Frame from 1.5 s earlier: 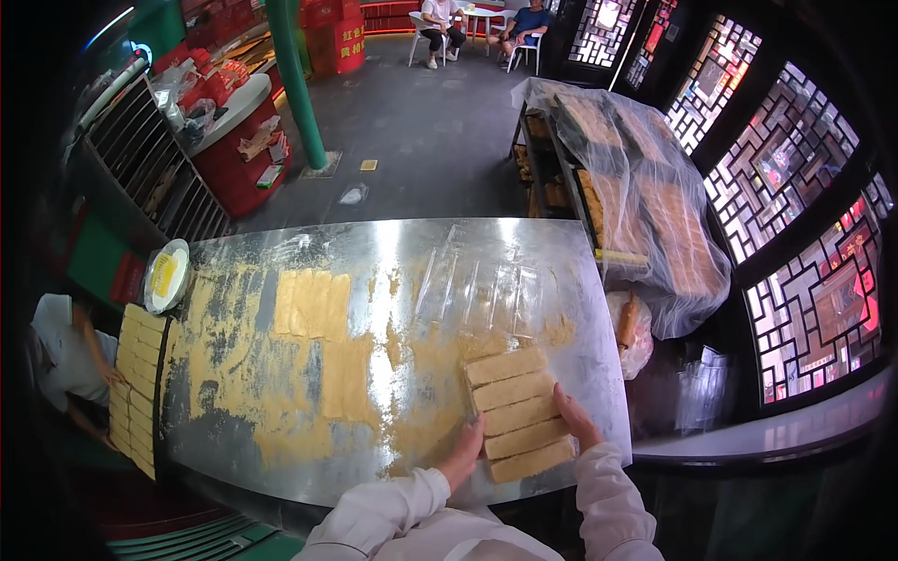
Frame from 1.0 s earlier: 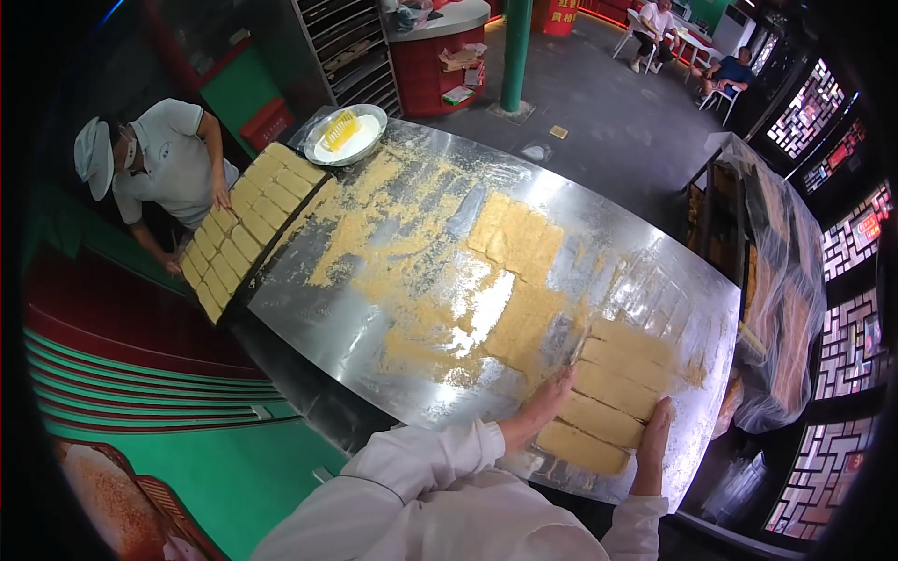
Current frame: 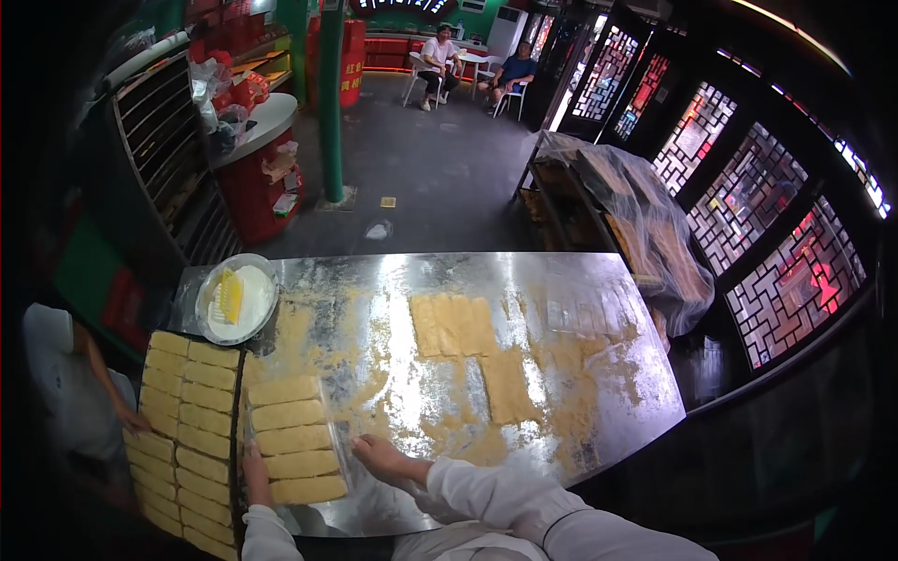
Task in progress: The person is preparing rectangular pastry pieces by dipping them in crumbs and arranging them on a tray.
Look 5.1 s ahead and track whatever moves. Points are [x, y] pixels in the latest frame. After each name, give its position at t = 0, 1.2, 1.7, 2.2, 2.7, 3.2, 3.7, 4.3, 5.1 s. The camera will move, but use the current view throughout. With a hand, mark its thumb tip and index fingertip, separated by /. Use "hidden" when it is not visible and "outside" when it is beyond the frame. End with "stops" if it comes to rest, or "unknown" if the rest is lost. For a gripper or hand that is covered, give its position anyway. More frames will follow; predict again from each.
clear plastic compartment tray: [582, 302] [591, 309] [582, 315] [455, 425] [458, 397] [534, 410] [575, 407] [588, 395] [583, 376]
left hand: [251, 438]/[259, 445] [397, 480]/[386, 463] [423, 464]/[414, 446] [391, 438]/[395, 430] [428, 440]/[416, 423] [514, 417]/[508, 417] [556, 421]/[547, 418] [561, 413]/[559, 411] [559, 407]/[552, 399]
right hand: [355, 437]/[359, 440] [575, 346]/[574, 337] [607, 338]/[605, 333] [512, 436]/[504, 434] [443, 429]/[449, 409] [522, 437]/[528, 424] [566, 432]/[565, 421] [576, 422]/[574, 409] [567, 421]/[571, 406]

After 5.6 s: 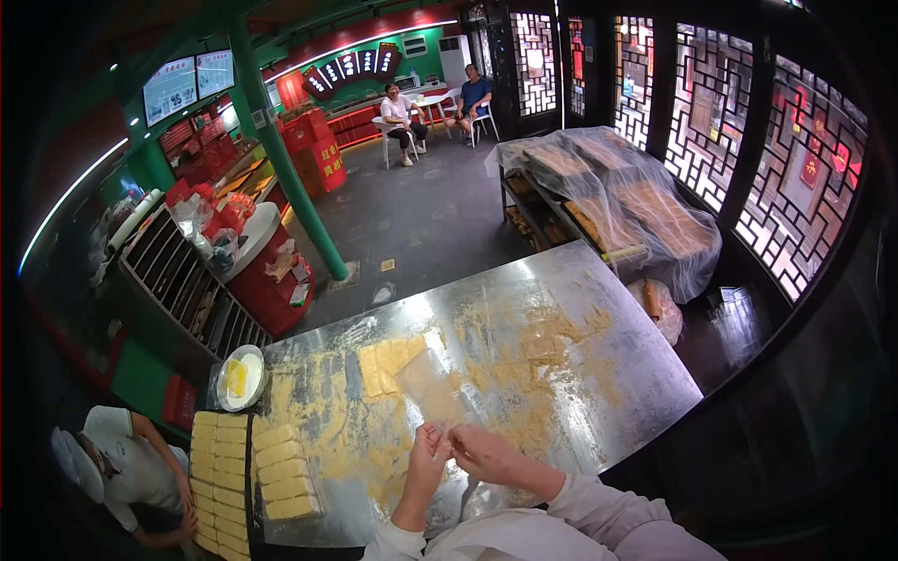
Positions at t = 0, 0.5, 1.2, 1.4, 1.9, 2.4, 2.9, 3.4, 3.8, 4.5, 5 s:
clear plastic compartment tray: [439, 404] [431, 405] [396, 451] [375, 465] [372, 484] [386, 469] [398, 457] [392, 466] stops
clear plastic compartment tray: hidden hidden [526, 402] [546, 368] [503, 372] stops
crumb-coated rectangular pastry strip: [370, 370] [370, 370] [370, 370] [370, 370] [370, 370] [370, 370] [370, 370] [383, 375] [374, 375] [391, 358] [367, 426]
left hand: [448, 442]/[440, 424] [451, 451]/[429, 412] [369, 467]/[349, 442] [350, 483]/[335, 463] [344, 492]/[337, 478] [362, 477]/[359, 462] [372, 477]/[359, 458] [370, 480]/[360, 463] [373, 488]/[362, 471] [366, 479]/[356, 466] [364, 457]/[353, 439]
right hand: [453, 455]/[453, 439] [456, 456]/[454, 447] [511, 415]/[515, 409] [536, 396]/[538, 391] [430, 482]/[434, 467] [430, 468]/[437, 465] [402, 363]/[402, 357] [384, 354]/[383, 347] [379, 358]/[380, 348] [424, 368]/[416, 361] [403, 414]/[401, 415]

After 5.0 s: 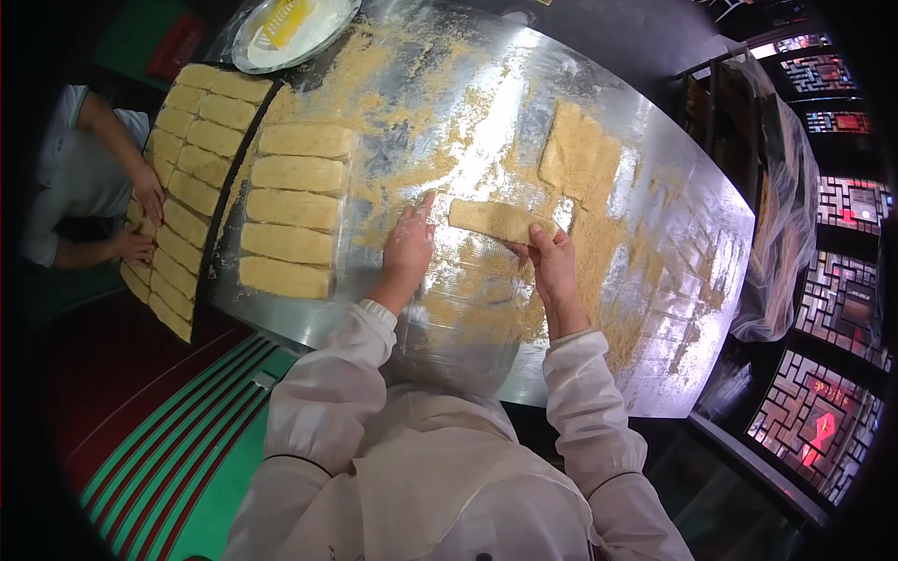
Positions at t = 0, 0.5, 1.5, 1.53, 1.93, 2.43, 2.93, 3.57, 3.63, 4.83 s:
crumb-coated rectangular pastry strip: [495, 220] [471, 216] [484, 218] stops
crumb-coated rectangular pastry strip: [560, 143] [560, 143] [560, 143] [560, 143] [560, 143] [550, 151] [560, 153] [537, 252] [503, 254] [483, 252]
left hand: [428, 227]/[427, 193] [427, 228]/[427, 191] [467, 247]/[470, 205] [466, 247]/[468, 204] [490, 253]/[493, 207] [516, 265]/[527, 217] [515, 261]/[534, 223] [420, 259]/[419, 227] [416, 258]/[415, 226] [448, 280]/[451, 235]
right hand: [538, 223]/[530, 218] [508, 213]/[499, 212] [520, 239]/[523, 213] [516, 240]/[519, 212] [545, 182]/[550, 163] [556, 113]/[559, 102] [576, 138]/[579, 116] [569, 247]/[559, 239] [542, 250]/[533, 241] [521, 267]/[529, 261]

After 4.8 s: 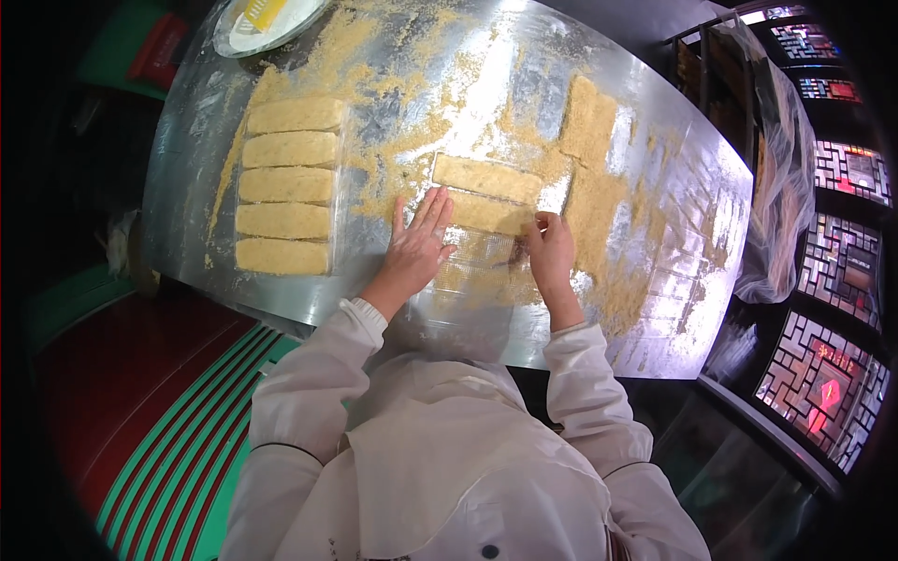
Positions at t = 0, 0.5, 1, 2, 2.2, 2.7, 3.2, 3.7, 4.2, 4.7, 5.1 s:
crumb-coated rectangular pastry strip: [578, 116] [578, 116] [578, 116] [576, 124] [601, 115] [629, 223] [479, 250] [473, 246] stops
left hand: [450, 246]/[451, 199] [464, 242]/[454, 189] [457, 243]/[448, 193] [486, 221]/[477, 175] [484, 214]/[480, 167] [421, 232]/[421, 209] [421, 231]/[418, 217] [418, 241]/[415, 231] [445, 282]/[444, 232] [443, 277]/[443, 228] [493, 287]/[501, 238]
right hand: [524, 229]/[532, 223] [469, 258]/[503, 215] [518, 224]/[547, 187] [570, 114]/[576, 101] [599, 113]/[607, 107] [624, 223]/[635, 213] [522, 254]/[516, 244] [502, 246]/[497, 235] [445, 286]/[473, 235] [472, 285]/[504, 241] [592, 155]/[603, 142]

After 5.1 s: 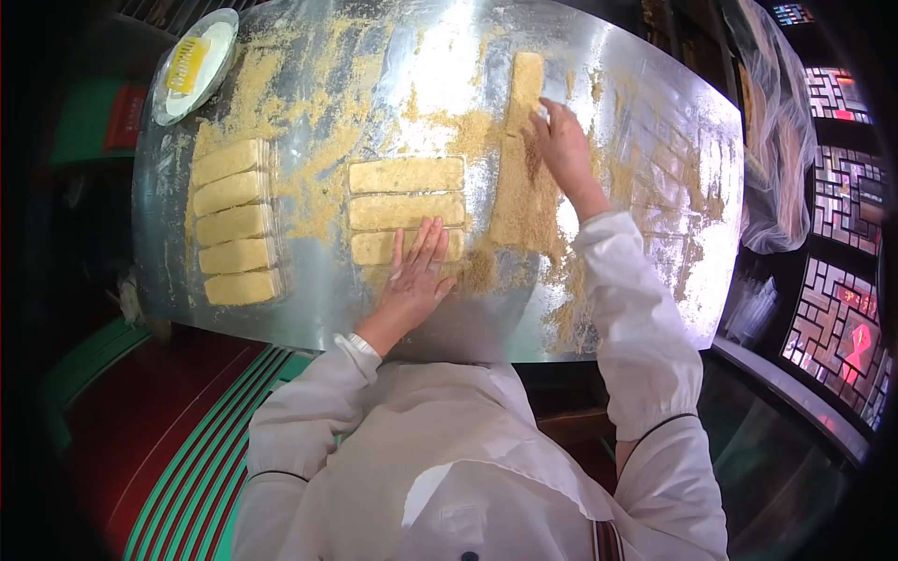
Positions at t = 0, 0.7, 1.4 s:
crumb-coated rectangular pastry strip: [525, 93] [531, 95] [457, 274]
left hand: [447, 280]/[441, 228] [466, 280]/[470, 234] [364, 268]/[357, 254]
right hand: [534, 118]/[546, 101] [532, 61]/[541, 52] [511, 245]/[507, 232]

